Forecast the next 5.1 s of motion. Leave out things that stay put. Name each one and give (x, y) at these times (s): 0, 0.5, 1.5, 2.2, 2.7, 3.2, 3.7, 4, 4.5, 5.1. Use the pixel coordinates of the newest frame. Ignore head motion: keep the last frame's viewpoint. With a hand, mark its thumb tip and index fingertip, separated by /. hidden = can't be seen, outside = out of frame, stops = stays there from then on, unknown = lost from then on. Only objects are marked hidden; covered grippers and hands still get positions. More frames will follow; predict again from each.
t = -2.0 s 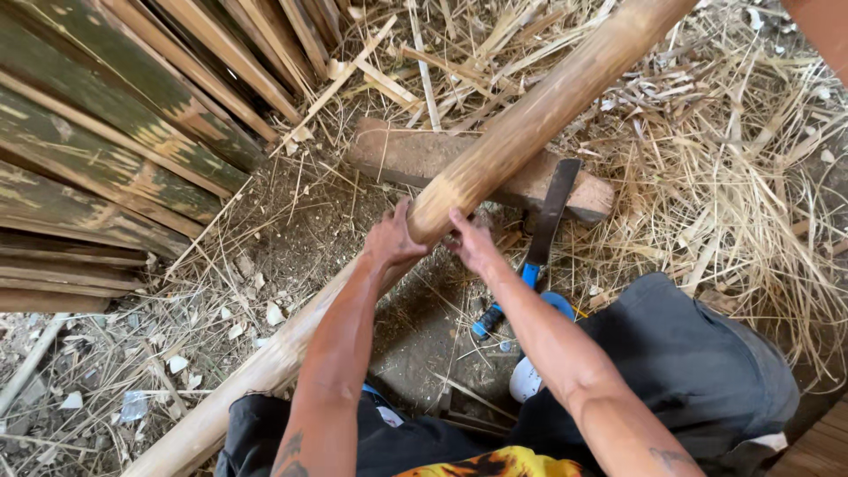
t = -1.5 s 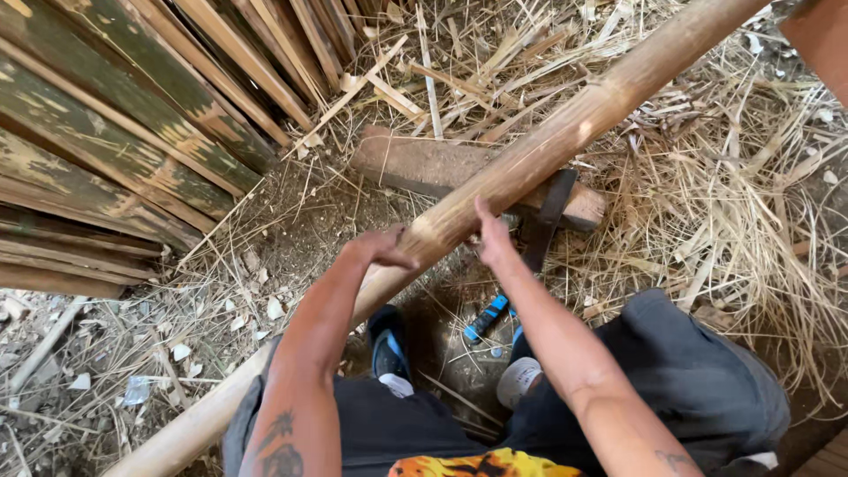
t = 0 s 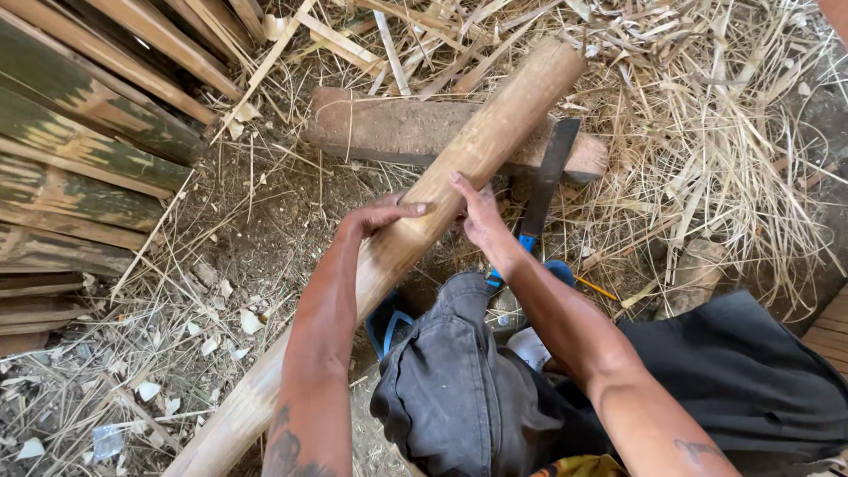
long bamboo pole: (364, 282) (299, 318) (280, 346) (287, 342) (303, 324) (306, 322) (304, 328) (308, 329) (327, 318) (324, 318)
blunt-tipped machete with blue handle: (542, 192) (542, 192) (485, 121) (461, 120) (461, 119) (501, 105) (485, 131) (611, 79) (568, 75) (569, 101)
left hand: (424, 213)/(407, 193) (413, 246)/(371, 195) (401, 268)/(363, 212) (409, 278)/(369, 217) (446, 231)/(417, 171) (446, 231)/(417, 170) (447, 227)/(413, 168) (456, 232)/(429, 173) (461, 239)/(434, 182) (462, 239)/(431, 181)
right hand: (451, 179)/(462, 170) (493, 212)/(511, 213) (517, 183)/(536, 164) (486, 160)/(521, 108) (487, 167)/(515, 112) (544, 146)/(560, 146) (555, 156)/(558, 153) (608, 118)/(617, 118) (568, 117)/(581, 117) (587, 174)/(597, 171)

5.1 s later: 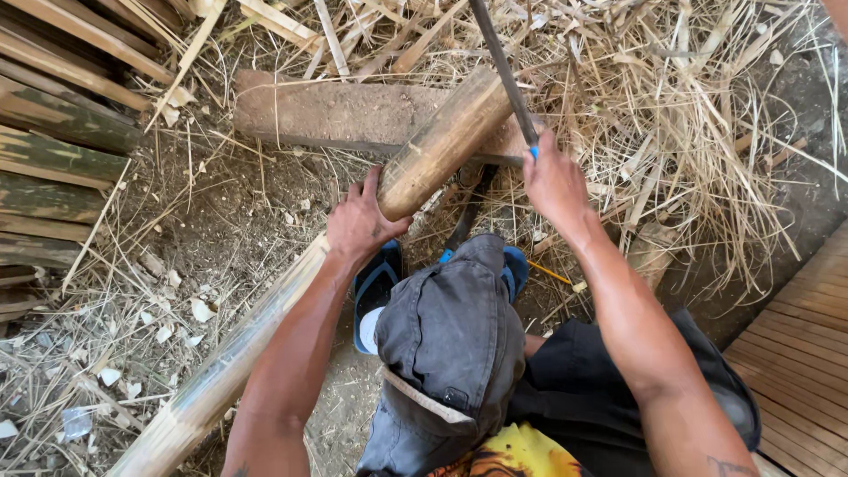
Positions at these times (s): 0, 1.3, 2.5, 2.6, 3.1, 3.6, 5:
long bamboo pole: (268, 315) (261, 322) (255, 342) (248, 342) (270, 310) (267, 318) (257, 352)
blunt-tipped machete with blue handle: (507, 80) (493, 51) (482, 61) (485, 62) (496, 105) (479, 78) (474, 71)
left hand: (408, 226)/(374, 167) (397, 219)/(371, 167) (395, 214)/(384, 177) (395, 218)/(385, 180) (420, 202)/(385, 148) (415, 205)/(381, 150) (418, 213)/(399, 169)
right hand: (529, 155)/(539, 151) (497, 115)/(510, 110) (495, 128)/(508, 125) (493, 128)/(507, 124) (517, 177)/(530, 174) (494, 149)/(509, 143) (489, 135)/(506, 130)

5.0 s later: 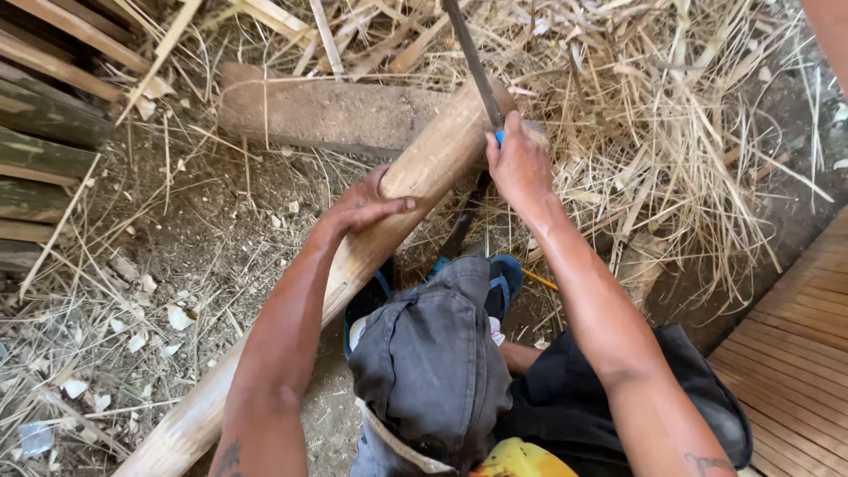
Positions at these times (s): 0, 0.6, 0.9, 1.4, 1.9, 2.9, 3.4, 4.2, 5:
long bamboo pole: (245, 347) (254, 321) (248, 316) (237, 325) (227, 329) (248, 314) (236, 323) (226, 320) (227, 308)
blunt-tipped machete with blue handle: (477, 69) (465, 66) (471, 93) (474, 100) (462, 71) (461, 63) (472, 113) (463, 63) (465, 95)
left hand: (415, 210)/(396, 164) (412, 211)/(382, 142) (403, 205)/(373, 139) (398, 199)/(374, 137) (396, 201)/(377, 135) (413, 207)/(376, 143) (399, 210)/(375, 136) (394, 204)/(380, 133) (391, 199)/(366, 130)
right hand: (490, 134)/(507, 130) (481, 128)/(495, 121) (494, 166)/(511, 153) (495, 174)/(511, 165) (473, 130)/(487, 126) (476, 124)/(492, 118) (491, 183)/(508, 176) (472, 130)/(484, 122) (483, 171)/(499, 166)

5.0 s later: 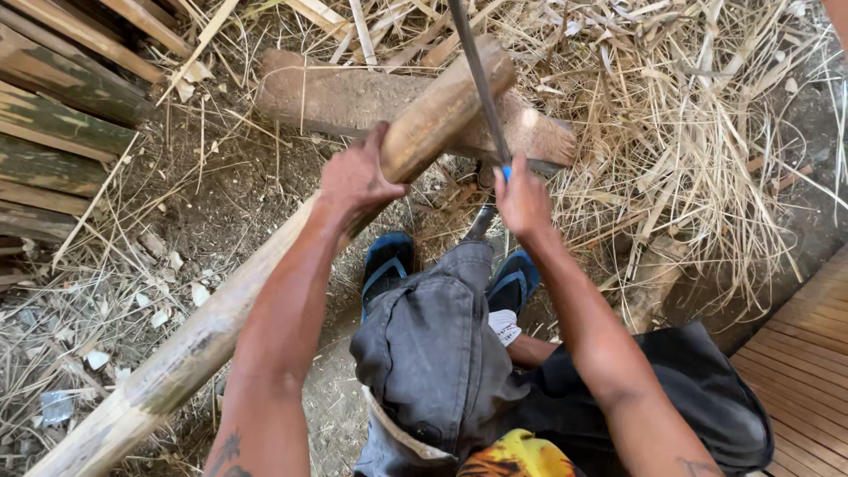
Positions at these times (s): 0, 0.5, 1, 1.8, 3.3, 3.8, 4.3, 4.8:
long bamboo pole: (238, 294) (230, 299) (220, 313) (236, 293) (215, 279) (215, 262) (214, 298) (247, 299)
blunt-tipped machete with blue handle: (484, 93) (472, 53) (475, 64) (479, 112) (462, 55) (466, 116) (554, 87) (581, 146)
left hand: (405, 194)/(383, 125) (396, 198)/(379, 126) (398, 202)/(389, 140) (405, 206)/(375, 132) (383, 185)/(373, 122) (386, 180)/(356, 107) (398, 194)/(373, 124) (399, 183)/(365, 116)
right hand: (497, 170)/(514, 165) (471, 107)/(489, 99) (475, 129)/(495, 118) (490, 188)/(504, 182) (462, 113)/(477, 112) (471, 190)/(486, 185) (528, 162)/(547, 156) (552, 207)/(576, 195)

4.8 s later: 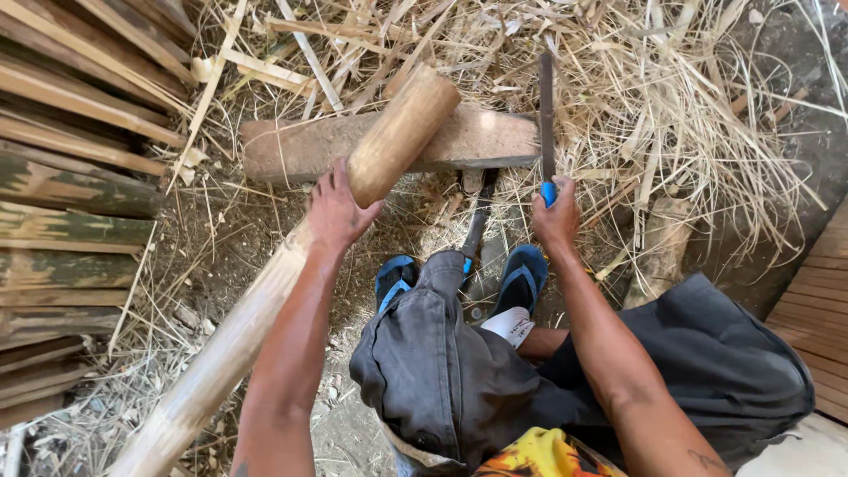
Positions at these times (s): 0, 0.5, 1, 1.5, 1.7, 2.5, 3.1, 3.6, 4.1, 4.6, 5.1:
long bamboo pole: (245, 322) (231, 345) stops
blunt-tipped machete with blue handle: (547, 133) (541, 149) (548, 154) stops
pointed knife with black-wrapped blue handle: (477, 228) (477, 228) (477, 228) (477, 228) (477, 228) (477, 228) (477, 228) (477, 228) (477, 228) (464, 239) (478, 230)
short pale wooden club: (659, 254) (659, 254) (659, 254) (659, 254) (659, 254) (659, 254) (669, 323) outside (671, 275) (576, 226) (542, 231)
left hand: (383, 205)/(340, 155) (503, 199)/(511, 172) (471, 281)/(485, 250) (411, 345)/(403, 335) (465, 352)/(470, 329) (679, 264)/(678, 256) (669, 256)/(668, 249) (674, 276)/(675, 262) (519, 219)/(509, 215) (450, 268)/(440, 260) (475, 266)/(460, 244)
right hand: (537, 196)/(557, 179) (526, 204)/(547, 189) (478, 254)/(487, 239) (434, 341)/(450, 317) (488, 358)/(500, 332) (632, 295)/(640, 295) (642, 299)/(648, 289) outside/(790, 253) (661, 238)/(611, 217) (569, 243)/(561, 219) (553, 237)/(542, 213)

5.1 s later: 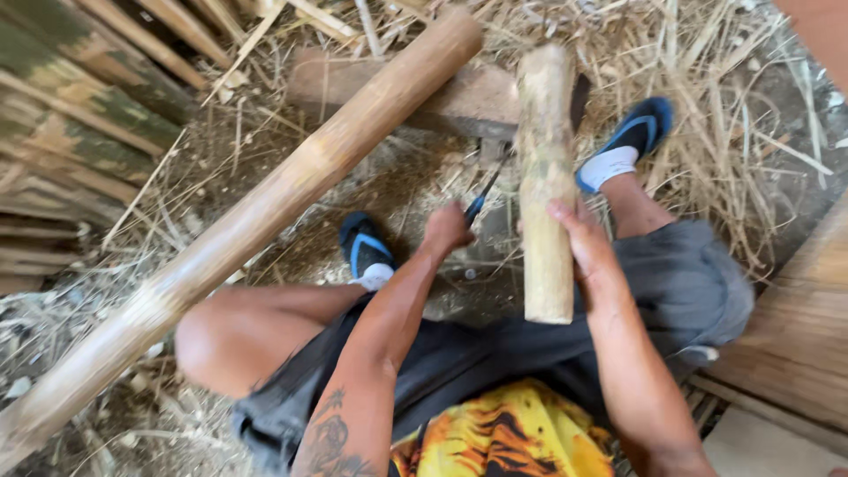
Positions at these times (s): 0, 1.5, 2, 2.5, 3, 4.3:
long bamboo pole: (205, 265) (205, 265) (188, 290) (199, 304) (200, 300) (209, 270)
pointed knife with black-wrapped blue handle: (477, 201) (326, 142) (373, 144) (373, 144) (373, 144) (320, 138)
short pale wooden club: (547, 183) (305, 92) (354, 63) (394, 86) (395, 113) (410, 105)
left hand: (468, 237)/(457, 215) (280, 88)/(303, 87) (333, 189)/(304, 139) (353, 227)/(313, 170) (344, 228)/(310, 180) (325, 105)/(319, 101)
right hand: (553, 203)/(544, 185) (403, 130)/(395, 116) (445, 116)/(421, 106) (448, 131)/(441, 104) (418, 146)/(419, 109) (452, 143)/(475, 80)

